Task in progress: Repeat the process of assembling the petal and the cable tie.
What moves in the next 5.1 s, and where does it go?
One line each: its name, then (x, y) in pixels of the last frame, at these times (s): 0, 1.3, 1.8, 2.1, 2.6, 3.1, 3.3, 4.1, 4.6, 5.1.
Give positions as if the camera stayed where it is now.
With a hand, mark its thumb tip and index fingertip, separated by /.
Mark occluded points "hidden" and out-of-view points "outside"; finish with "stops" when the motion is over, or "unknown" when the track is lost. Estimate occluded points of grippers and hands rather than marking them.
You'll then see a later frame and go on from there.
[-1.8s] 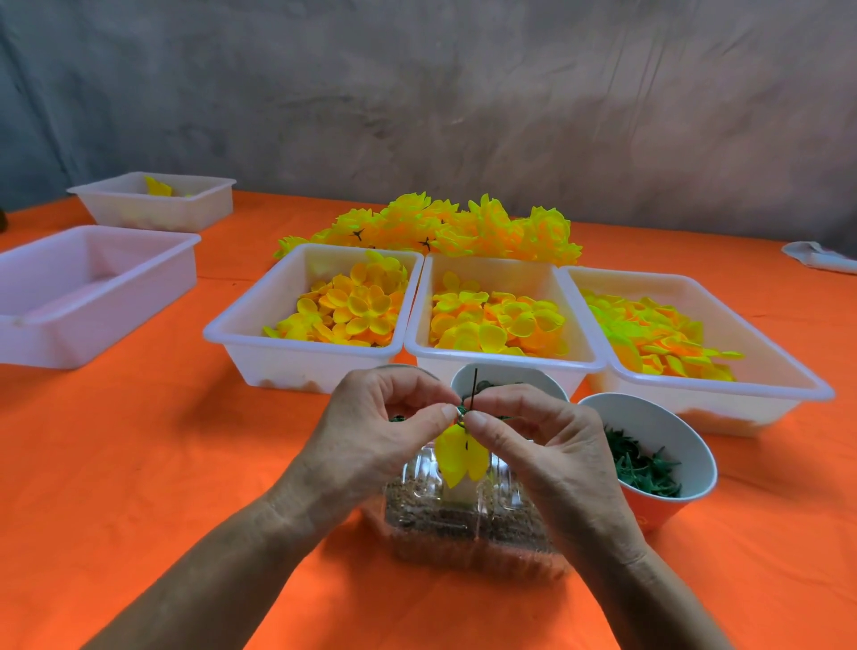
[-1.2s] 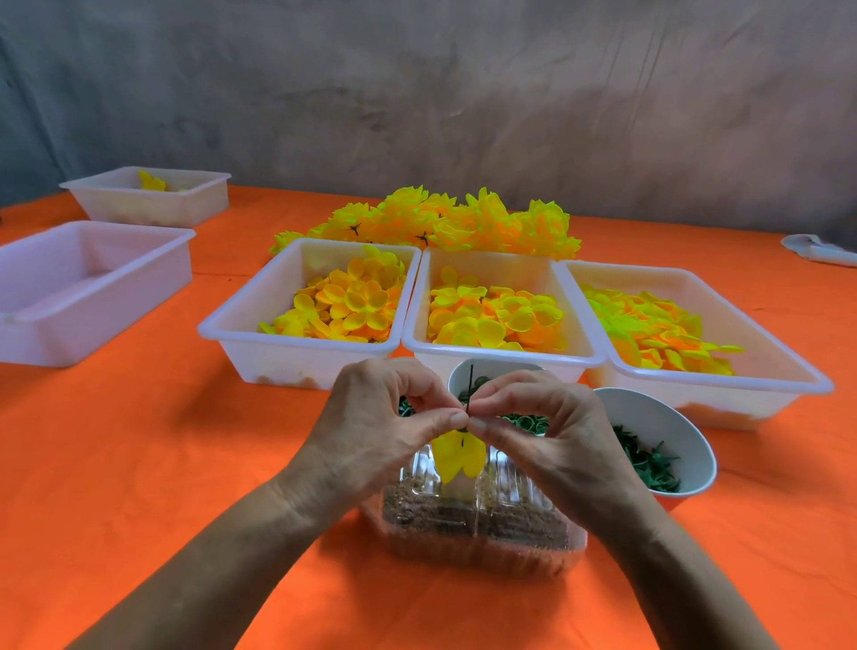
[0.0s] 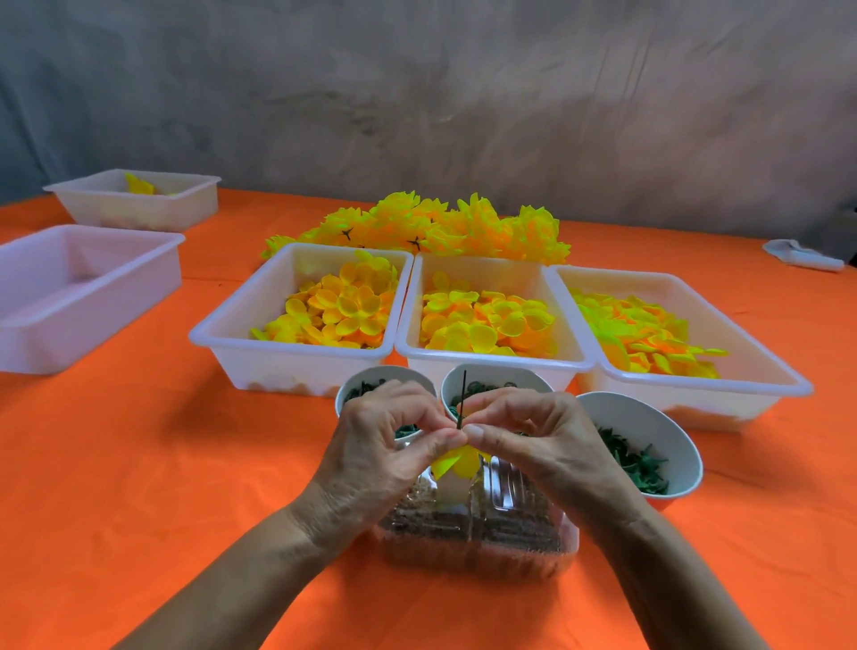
yellow rounded four-lobed petal: hidden (493, 320) (481, 348) (468, 366) (472, 365) (469, 374) (469, 388) (465, 402) (465, 418) (464, 427)
left hand: (468, 432)/(457, 438) (480, 428)/(461, 435) (478, 429)/(460, 438) (477, 429)/(459, 439) (479, 429)/(469, 434) (479, 428)/(468, 433) (482, 430)/(469, 437) (436, 404)/(443, 394) (444, 393)/(428, 370) (445, 411)/(428, 393)
right hand: (465, 436)/(461, 434) (501, 308)/(507, 317) (490, 334)/(486, 334) (476, 355)/(482, 358) (494, 358)/(493, 357) (470, 384)/(472, 363) (470, 386)/(469, 375) (470, 399)/(470, 389) (477, 418)/(478, 385) (490, 407)/(476, 372)

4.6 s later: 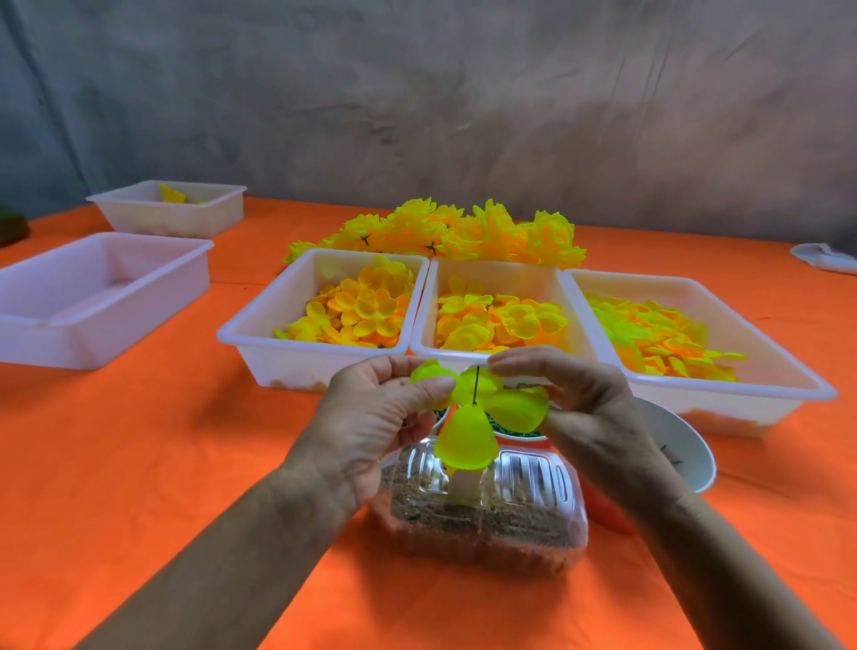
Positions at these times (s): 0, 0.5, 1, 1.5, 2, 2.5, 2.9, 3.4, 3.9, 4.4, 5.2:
yellow rounded four-lobed petal: (474, 409) (472, 419) (471, 422) (469, 427) (469, 433) (468, 433) (469, 444) (472, 447) (473, 457) stops
left hand: (454, 386)/(440, 365) (456, 403)/(440, 387) (461, 408)/(445, 386) (459, 413)/(440, 395) (461, 427)/(446, 404) (456, 430)/(442, 401) (486, 425)/(480, 409) (483, 430)/(470, 428) (481, 428)/(467, 429) (490, 421)/(471, 422) (478, 430)/(471, 430)
right hand: (485, 410)/(487, 378) (498, 399)/(486, 368) (479, 411)/(466, 385) (468, 414)/(474, 405) (470, 422)/(471, 408) (470, 419)/(477, 392) (472, 415)/(478, 408) (471, 418)/(478, 407) (497, 328)/(490, 323) (475, 337)/(463, 336) (495, 303)/(497, 291)

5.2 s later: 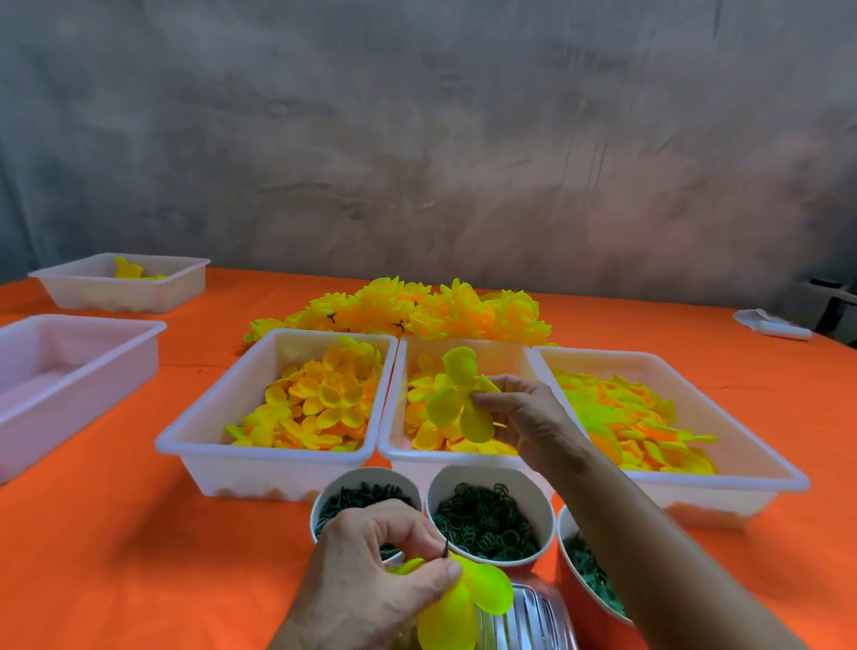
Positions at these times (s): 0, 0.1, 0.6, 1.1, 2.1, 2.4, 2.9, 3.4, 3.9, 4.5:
yellow rounded four-lobed petal: (463, 395) (460, 398) (506, 441) (460, 511) (450, 499) (455, 511) (449, 512) (445, 530) (445, 535) (445, 546)
left hand: (454, 568)/(446, 578) (456, 567)/(442, 580) (470, 575)/(448, 580) (464, 571)/(444, 547) (450, 519)/(441, 504) (454, 515)/(455, 502) (439, 490)/(449, 496) (448, 563)/(457, 541) (446, 528)/(444, 482) (433, 530)/(432, 491)
right hand: (467, 398)/(469, 386) (462, 400)/(467, 381) (511, 439)/(496, 409) (461, 519)/(451, 480) (446, 503)/(441, 461) (462, 526)/(455, 491) (444, 509)/(446, 478) (446, 519)/(446, 486) (450, 532)/(445, 502) (450, 533)/(449, 506)

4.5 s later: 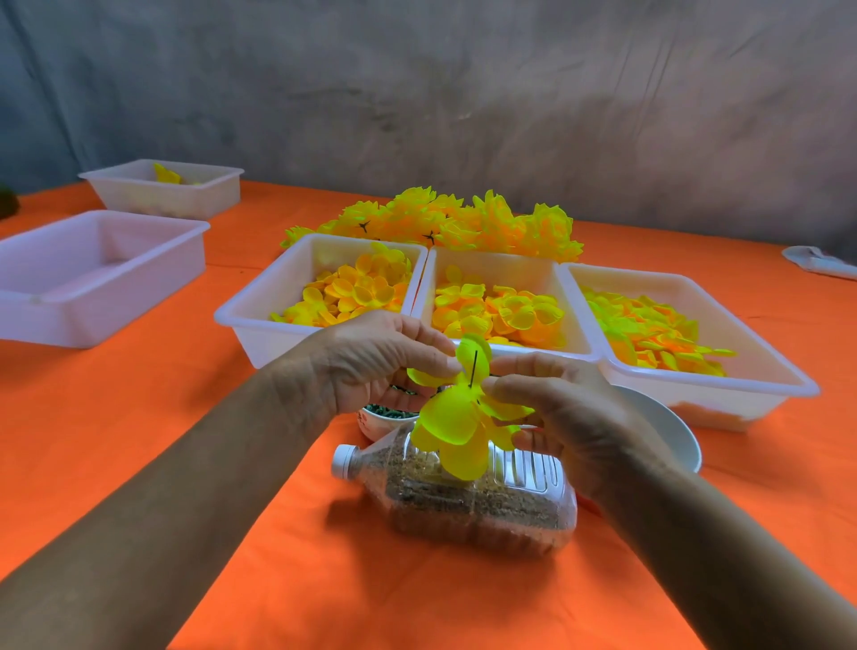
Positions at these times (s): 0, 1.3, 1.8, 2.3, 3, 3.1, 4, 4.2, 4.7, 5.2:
yellow rounded four-lobed petal: (467, 394) (466, 413) (466, 422) (465, 429) (464, 432) (464, 441) stops
yellow-green pointed petal: hidden hidden hidden hidden hidden hidden hidden hidden (668, 276) (584, 292)
left hand: (459, 375)/(458, 353) (457, 392)/(466, 363) (458, 404)/(470, 374) (457, 404)/(455, 374) (467, 388)/(467, 374) (481, 415)/(470, 403) (491, 416)/(461, 411) stops
right hand: (473, 384)/(472, 367) (464, 410)/(473, 401) (465, 420)/(473, 413) (452, 415)/(459, 403) (451, 413)/(458, 403) (449, 411)/(461, 402) (644, 320)/(631, 314) (643, 344)/(606, 348) (665, 284)/(677, 271) (581, 279)/(595, 227)

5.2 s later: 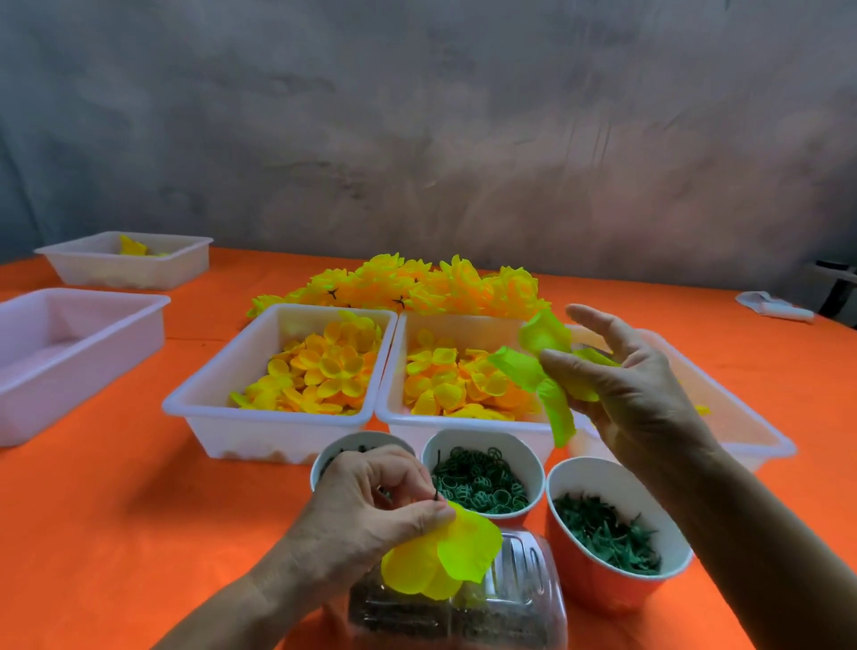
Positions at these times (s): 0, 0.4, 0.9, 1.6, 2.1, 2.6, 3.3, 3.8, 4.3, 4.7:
yellow-green pointed petal: (552, 371) (466, 414) (460, 436) (443, 427) (444, 436) (442, 459) (442, 469) (439, 496) (439, 514) (438, 521)
left hand: (459, 519)/(434, 517) (457, 514)/(438, 514) (374, 424)/(401, 430) (434, 427)/(424, 389) (439, 434)/(428, 401) (439, 469)/(440, 428) (437, 475)/(439, 441) (432, 486)/(442, 455) (433, 501)/(429, 465) (430, 515)/(416, 486)
right hand: (546, 360)/(557, 302) (464, 415)/(455, 390) (462, 443)/(444, 409) (454, 445)/(439, 405) (443, 443)/(445, 404) (437, 466)/(442, 424) (435, 465)/(420, 441) (438, 492)/(434, 473) (440, 514)/(442, 491) (438, 526)/(439, 499)

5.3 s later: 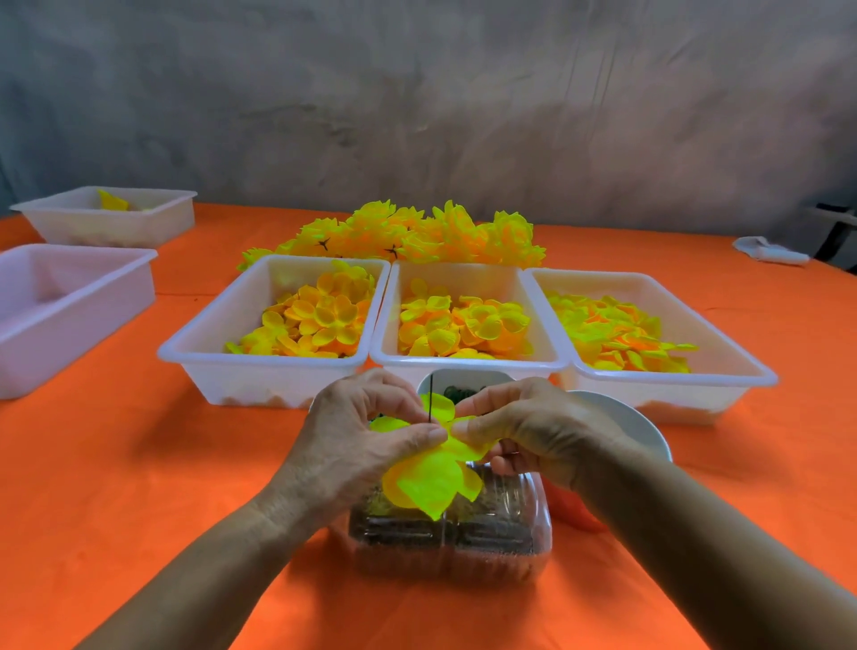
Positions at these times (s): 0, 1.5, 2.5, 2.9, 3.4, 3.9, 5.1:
yellow-green pointed petal: hidden (602, 318) (611, 318) (568, 293) (474, 307) (440, 326) (429, 375)
left hand: (452, 437)/(436, 430) (447, 440)/(424, 438) (449, 438)/(423, 437) (447, 435)/(427, 433) (443, 445)/(431, 422) (415, 349)/(403, 350) (427, 372)/(428, 366)
right hand: (446, 439)/(449, 423) (609, 331)/(621, 323) (623, 319)/(628, 314) (555, 296)/(541, 278) (477, 309)/(483, 269) (442, 326)/(456, 285) (435, 369)/(439, 343)

